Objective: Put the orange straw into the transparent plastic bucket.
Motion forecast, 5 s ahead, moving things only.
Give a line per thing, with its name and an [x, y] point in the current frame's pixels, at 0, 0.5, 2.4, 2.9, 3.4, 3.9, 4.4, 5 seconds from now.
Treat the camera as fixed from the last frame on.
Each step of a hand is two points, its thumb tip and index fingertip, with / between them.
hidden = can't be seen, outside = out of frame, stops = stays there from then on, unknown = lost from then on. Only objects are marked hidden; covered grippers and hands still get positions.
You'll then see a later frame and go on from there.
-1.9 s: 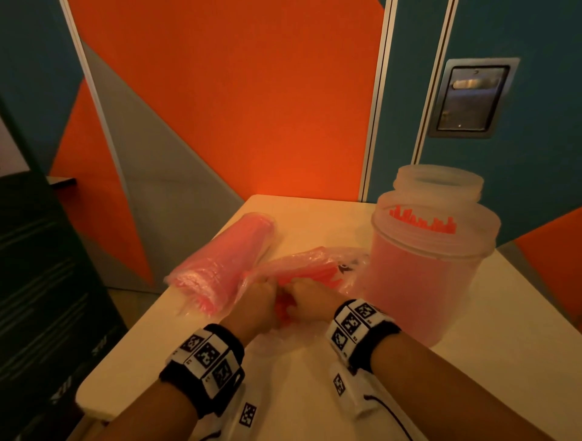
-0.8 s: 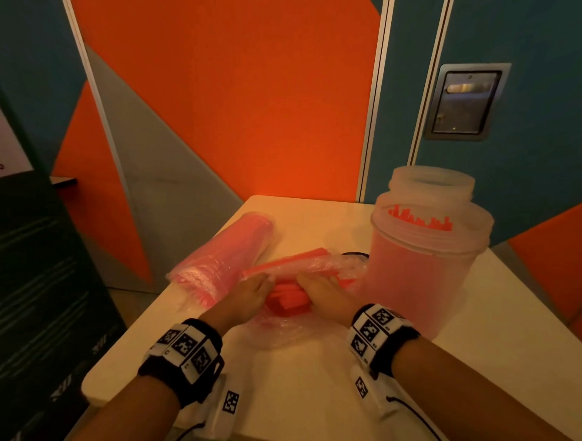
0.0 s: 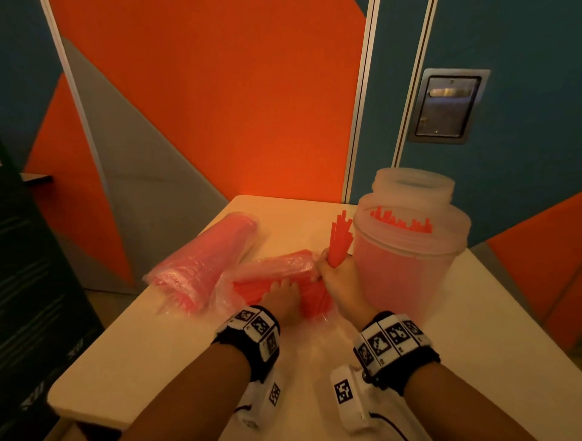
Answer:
bunch of orange straws: [338, 247] [326, 252] [349, 281] [351, 273] [345, 274] [331, 292] [335, 302] [379, 199]
left hand: [303, 309]/[295, 286] [299, 296]/[299, 296] [396, 251]/[354, 190] [411, 259]/[348, 199] [381, 253]/[368, 250] [362, 273]/[350, 262] [369, 257]/[363, 255] [466, 114]/[445, 117]
right hand: [317, 254]/[315, 261] [308, 261]/[309, 260] [335, 256]/[334, 246] unknown

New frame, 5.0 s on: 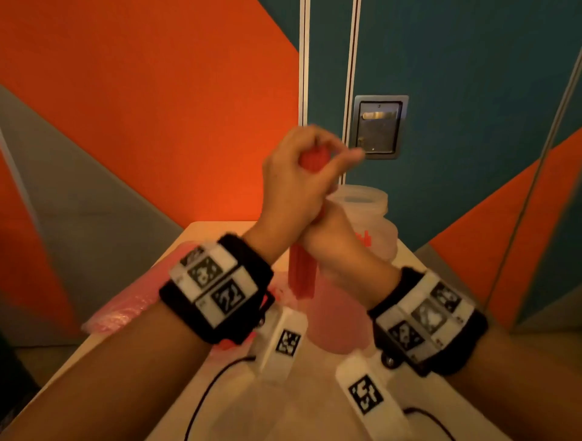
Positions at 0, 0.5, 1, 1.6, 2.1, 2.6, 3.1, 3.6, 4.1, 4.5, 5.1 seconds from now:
bunch of orange straws: [307, 223] [357, 173] [345, 239] hidden hidden hidden hidden hidden hidden hidden hidden
bunch of orange straws: hidden hidden hidden hidden hidden hidden hidden [231, 315] [243, 271] [273, 245] [303, 244]
open clear plastic straw bag: [273, 305] [273, 305] [273, 305] [273, 305] [273, 305] [241, 304] [239, 303] [231, 306] [228, 321] stops
left hand: [363, 148]/[346, 152] [401, 108]/[390, 104] [358, 222]/[356, 209] [344, 206]/[350, 198] [270, 253]/[275, 258] [223, 327]/[224, 317] [247, 331]/[236, 328] [233, 330]/[235, 297] [189, 264]/[226, 282] [262, 327]/[255, 316] [259, 272]/[250, 274]
right hand: [286, 219]/[281, 215] [331, 172]/[334, 158] [343, 236]/[360, 194] [347, 235]/[348, 237] [277, 252]/[276, 253] [245, 319]/[244, 314] [244, 324]/[242, 326] [247, 312]/[241, 316] [244, 289]/[243, 283] [258, 249]/[259, 245] [284, 247]/[287, 245]

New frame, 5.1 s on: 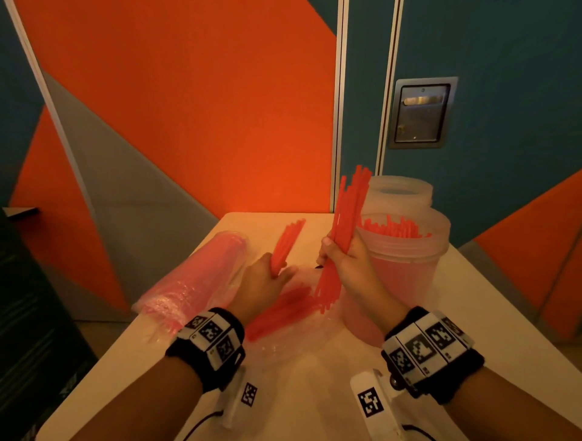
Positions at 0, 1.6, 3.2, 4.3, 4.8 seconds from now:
bunch of orange straws: [342, 236] [354, 288] [334, 316] [375, 195] [416, 174]
left hand: [294, 264]/[285, 265] [331, 248]/[358, 251] [365, 272]/[351, 263] [397, 197]/[349, 136] unknown
right hand: [322, 240]/[325, 237] [324, 274]/[332, 264] [321, 307]/[317, 291] [362, 180]/[379, 111] [400, 97]/[389, 61]

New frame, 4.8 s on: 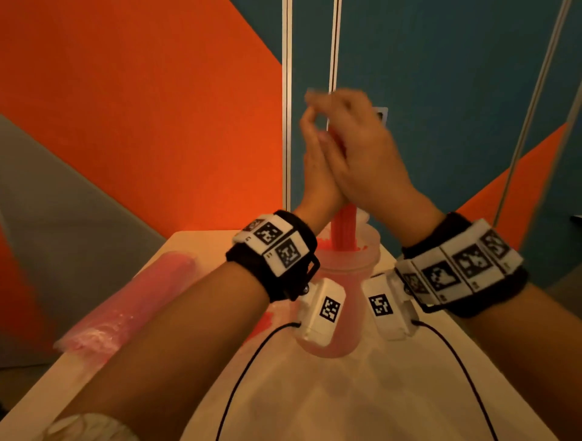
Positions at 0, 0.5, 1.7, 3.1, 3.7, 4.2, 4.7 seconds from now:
bunch of orange straws: [342, 195] [334, 250] hidden hidden hidden hidden hidden
bunch of orange straws: hidden hidden hidden hidden [236, 326] [265, 270] [273, 262]
open clear plastic straw bag: [262, 325] hidden [216, 324] [236, 326] [232, 327] [221, 330] [216, 324]
right hand: [323, 130]/[313, 98] [339, 229]/[336, 235] [210, 349]/[205, 341] [241, 339]/[233, 341] [245, 325]/[232, 327] [252, 276]/[250, 271] [260, 266]/[257, 266]

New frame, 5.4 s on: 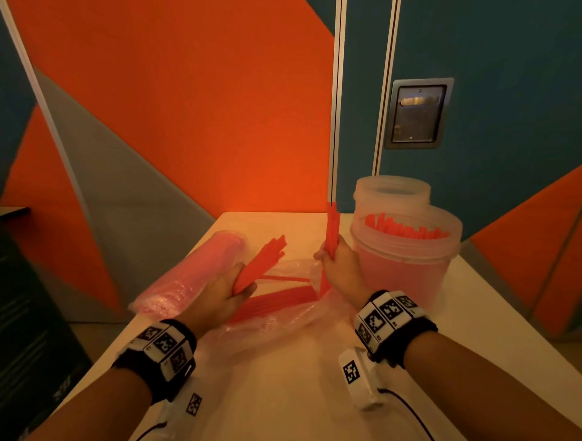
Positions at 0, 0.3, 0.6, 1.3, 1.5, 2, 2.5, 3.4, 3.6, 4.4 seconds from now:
bunch of orange straws: [331, 246] [330, 248] [316, 226] [361, 255] [361, 269] [359, 293] [349, 292] [349, 306] [350, 311] [368, 278]
left hand: [256, 282]/[255, 280] [249, 248]/[249, 247] [307, 246]/[302, 237] [360, 270]/[356, 267] [357, 281]/[372, 285] [386, 293]/[350, 227] [374, 273]/[362, 251] [373, 272]/[358, 244] [372, 274]/[371, 258] [411, 228]/[400, 222]
right hand: [321, 249]/[320, 247] [317, 246]/[318, 246] [314, 211]/[310, 214] [332, 253]/[344, 240] [334, 267]/[342, 254] [335, 278]/[338, 271] [333, 281]/[333, 267] unknown

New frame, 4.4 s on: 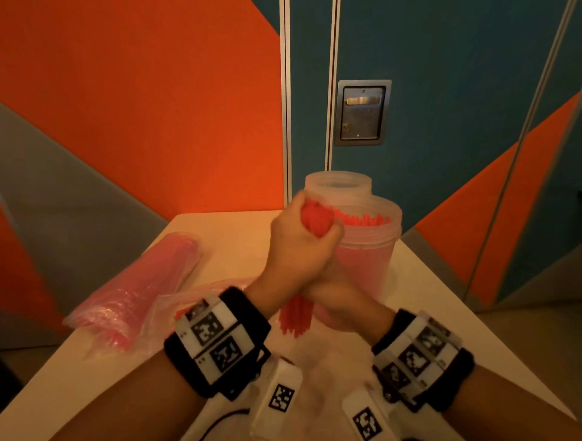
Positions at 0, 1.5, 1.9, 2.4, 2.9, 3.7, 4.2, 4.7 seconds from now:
bunch of orange straws: [306, 266] [350, 222] hidden hidden hidden hidden hidden hidden
bunch of orange straws: hidden hidden hidden hidden [243, 304] [244, 300] [248, 277] [214, 248]
open clear plastic straw bag: [195, 305] [195, 305] [195, 305] [233, 313] [226, 299] [234, 298] stops
left hand: [342, 217]/[329, 211] [360, 196]/[328, 159] [292, 182]/[295, 171] [222, 326]/[228, 323] [214, 309]/[231, 267] [246, 313]/[245, 309] [227, 292]/[232, 292] [220, 262]/[219, 262]
right hand: [280, 277]/[279, 246] [342, 182]/[338, 215] [327, 218]/[325, 208] [246, 235]/[243, 244] [252, 331]/[250, 331] [263, 302]/[255, 295] [289, 274]/[275, 260] [225, 313]/[232, 312]

